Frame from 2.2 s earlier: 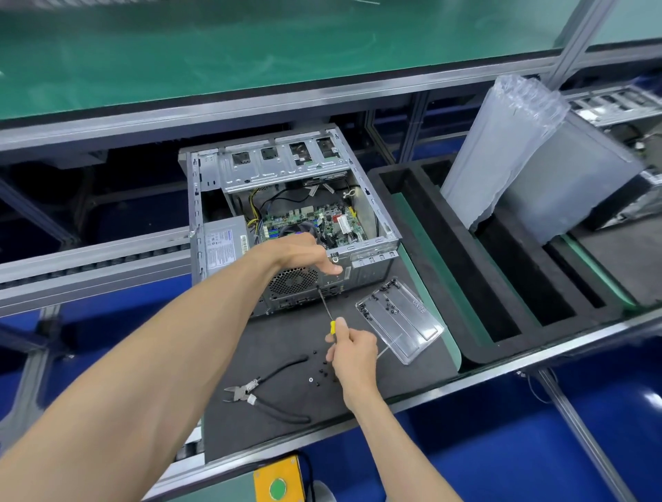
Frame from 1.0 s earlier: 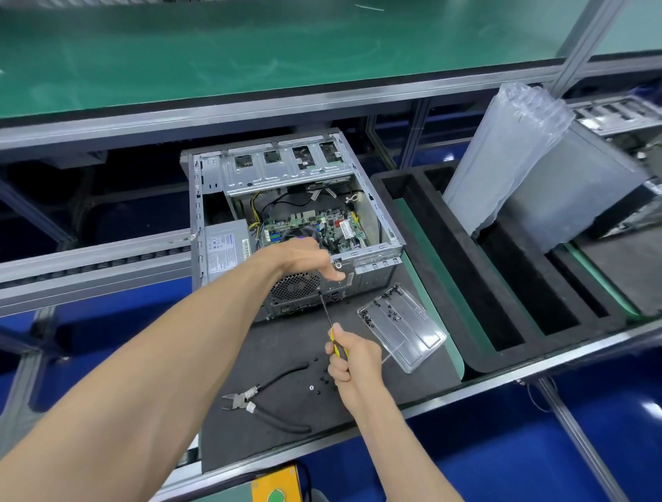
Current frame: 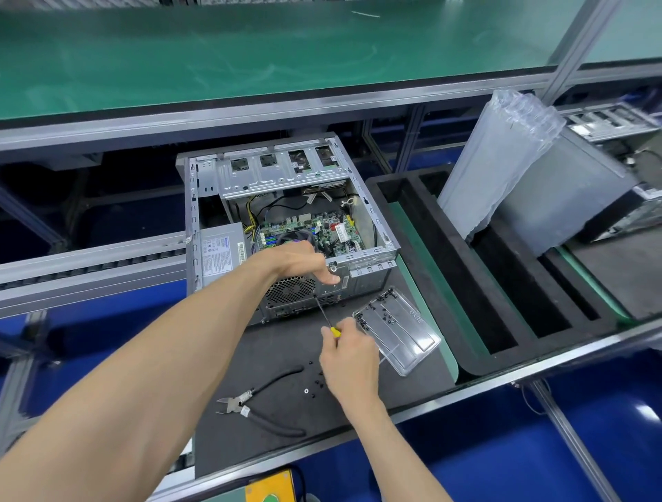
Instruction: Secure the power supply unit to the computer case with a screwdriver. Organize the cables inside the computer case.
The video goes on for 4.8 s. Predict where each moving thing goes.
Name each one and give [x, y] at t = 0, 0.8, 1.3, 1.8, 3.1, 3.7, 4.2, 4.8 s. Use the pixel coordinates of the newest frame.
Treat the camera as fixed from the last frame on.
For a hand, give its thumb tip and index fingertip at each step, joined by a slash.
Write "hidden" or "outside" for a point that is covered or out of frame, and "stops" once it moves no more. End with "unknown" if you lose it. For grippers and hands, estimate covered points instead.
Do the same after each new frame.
yellow-handled screwdriver: [334, 331] [330, 337] [336, 334] [334, 332] [333, 333] [330, 341] [331, 329] [355, 342]
right hand: [327, 331]/[336, 343] [331, 324]/[322, 345] [327, 330]/[332, 350] [326, 330]/[338, 336] [327, 329]/[329, 346] [325, 326]/[317, 346] [328, 324]/[333, 336] [348, 336]/[350, 348]

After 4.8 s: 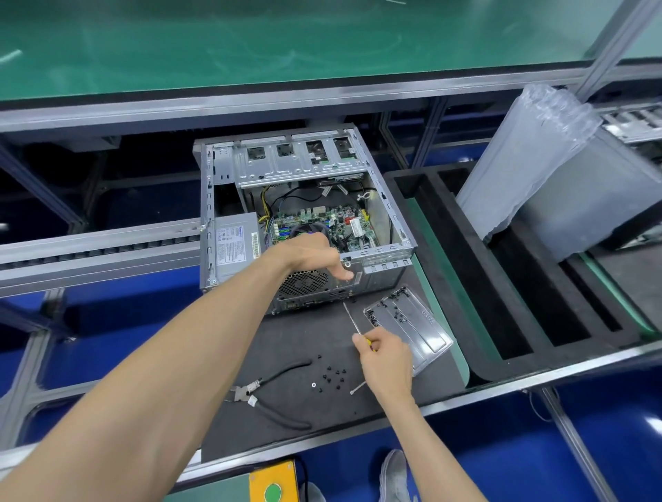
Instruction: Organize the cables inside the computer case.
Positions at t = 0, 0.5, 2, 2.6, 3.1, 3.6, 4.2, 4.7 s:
yellow-handled screwdriver: [365, 340] [356, 342] [350, 293] stops
black cable bundle: [313, 228] [313, 228] [335, 237] stops
left hand: [350, 272]/[328, 270] [356, 274]/[330, 268] [327, 260]/[330, 269] [328, 239]/[329, 248] [325, 247]/[333, 250] [318, 224]/[324, 230] [320, 226]/[325, 235] [322, 228]/[325, 237]
right hand: [359, 333]/[360, 345] [344, 338]/[360, 341] [351, 251]/[355, 249] [346, 248]/[341, 244] [345, 261]/[351, 254] [349, 259]/[347, 252] [350, 256]/[348, 253] [351, 265]/[349, 252]

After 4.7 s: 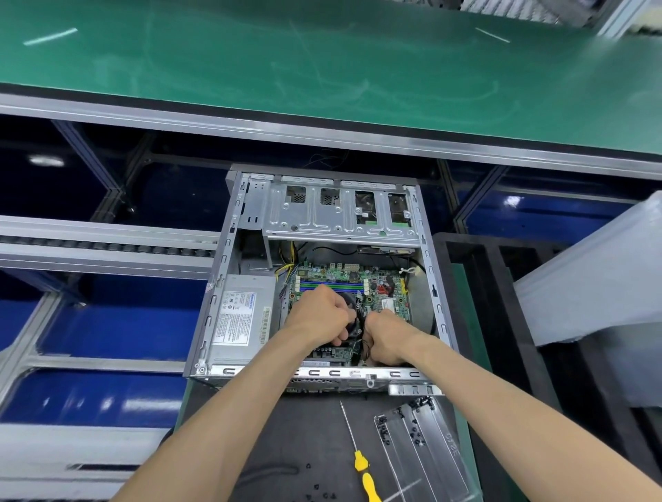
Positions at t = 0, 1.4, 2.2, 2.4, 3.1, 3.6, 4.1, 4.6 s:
black cable bundle: [358, 324] [374, 297] [385, 286] [386, 284] [384, 283] [388, 279] [392, 280] [392, 285]
left hand: [351, 310]/[352, 324] [384, 266]/[396, 263] [394, 269]/[394, 276] [393, 262]/[399, 268] [390, 257]/[396, 260] [396, 261]/[402, 265] [397, 263]/[402, 260] [403, 268]/[409, 265]
right hand: [373, 357]/[375, 345] [379, 279]/[401, 254] [400, 271]/[407, 270] [399, 264]/[406, 270] [396, 267]/[403, 267] [404, 266]/[407, 256] [411, 265]/[403, 263] [402, 270]/[397, 264]

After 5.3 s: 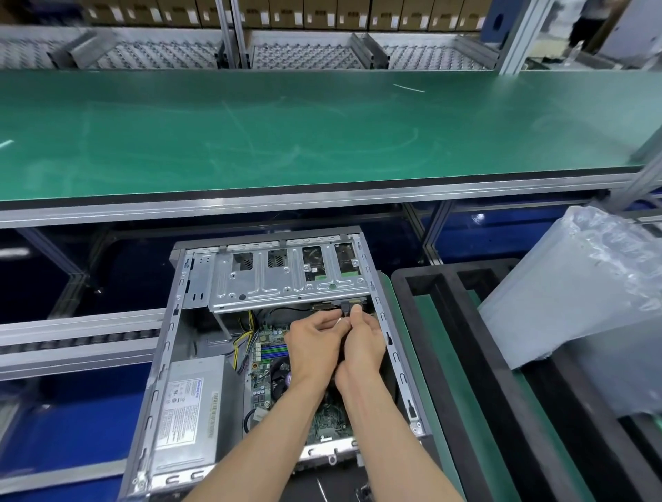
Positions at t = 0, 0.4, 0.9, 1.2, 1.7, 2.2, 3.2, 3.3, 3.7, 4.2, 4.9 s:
black cable bundle: [344, 335] [346, 334] [346, 337] [346, 338] [344, 329] [346, 334] [344, 316] [344, 317] [346, 325] stops
yellow and black power cable: [244, 336] [244, 336] [244, 336] [244, 336] [244, 336] [244, 336] [244, 336] [244, 336] [244, 336] [250, 325] [261, 319]
left hand: [349, 321]/[342, 311] [347, 320]/[341, 309] [347, 323]/[348, 313] [348, 322]/[348, 313] [352, 340]/[358, 329] [345, 349]/[361, 339] [327, 320]/[326, 280] [331, 316]/[332, 274] [329, 324]/[332, 279] [272, 337]/[254, 323] [264, 322]/[262, 333]
right hand: [352, 309]/[345, 314] [352, 306]/[345, 313] [353, 306]/[348, 313] [353, 304]/[346, 310] [352, 306]/[344, 311] [350, 307]/[344, 309] [357, 305]/[345, 300] [358, 303]/[348, 300] [358, 304]/[341, 310] [307, 359]/[294, 339] [309, 335]/[309, 307]

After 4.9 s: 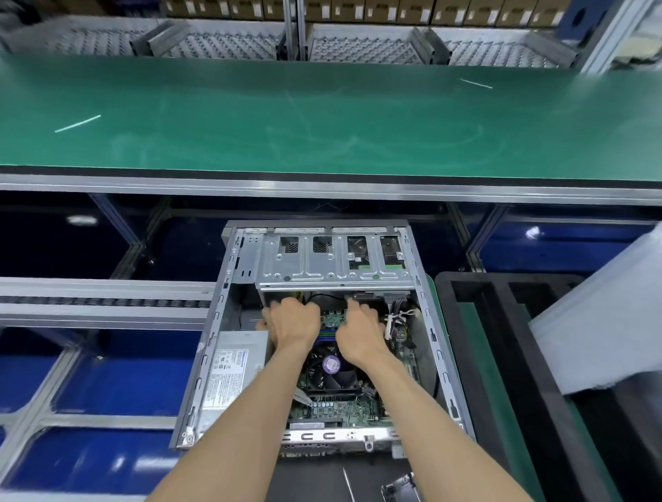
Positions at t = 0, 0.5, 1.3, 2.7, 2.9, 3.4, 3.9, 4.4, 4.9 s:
yellow and black power cable: [301, 303] [332, 300] [332, 296] [330, 295] [330, 298] [331, 296] [331, 297] [330, 297] [323, 298]
left hand: [305, 307]/[301, 317] [326, 314]/[334, 319] [314, 295]/[319, 307] [319, 296]/[318, 304] [324, 300]/[322, 294] [313, 312]/[324, 304] [315, 307]/[321, 299] [317, 304]/[318, 303] [313, 304]/[307, 316]
right hand: [348, 325]/[350, 298] [347, 303]/[343, 310] [364, 311]/[354, 310] [356, 305]/[358, 309] [357, 308]/[355, 309] [355, 308]/[355, 307] [347, 308]/[349, 315] [339, 305]/[337, 303] [343, 307]/[339, 315]

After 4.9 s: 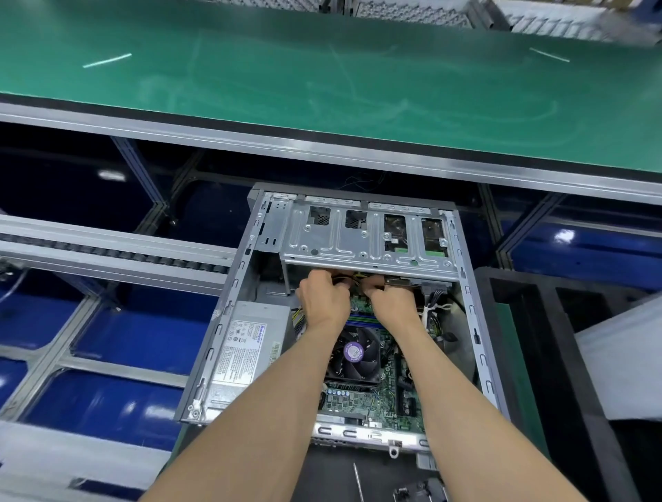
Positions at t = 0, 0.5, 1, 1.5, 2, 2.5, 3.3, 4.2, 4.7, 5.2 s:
black cable bundle: [429, 312] [429, 312] [429, 312] [429, 312] [429, 312] [429, 312] [432, 322] [388, 344] [405, 343] [397, 335]
left hand: [338, 284]/[332, 296] [327, 286]/[337, 292] [327, 285]/[336, 291] [325, 286]/[335, 291] [327, 288]/[337, 292] [330, 289]/[337, 295] [434, 340]/[437, 346] [371, 338]/[381, 349] [408, 341]/[405, 348] [373, 313]/[378, 333]
right hand: [370, 291]/[366, 299] [368, 287]/[367, 298] [365, 286]/[365, 301] [365, 291]/[368, 307] [358, 287]/[362, 295] [360, 288]/[370, 295] [454, 345]/[436, 349] [408, 374]/[406, 310] [406, 378]/[434, 308] [374, 380]/[406, 357]

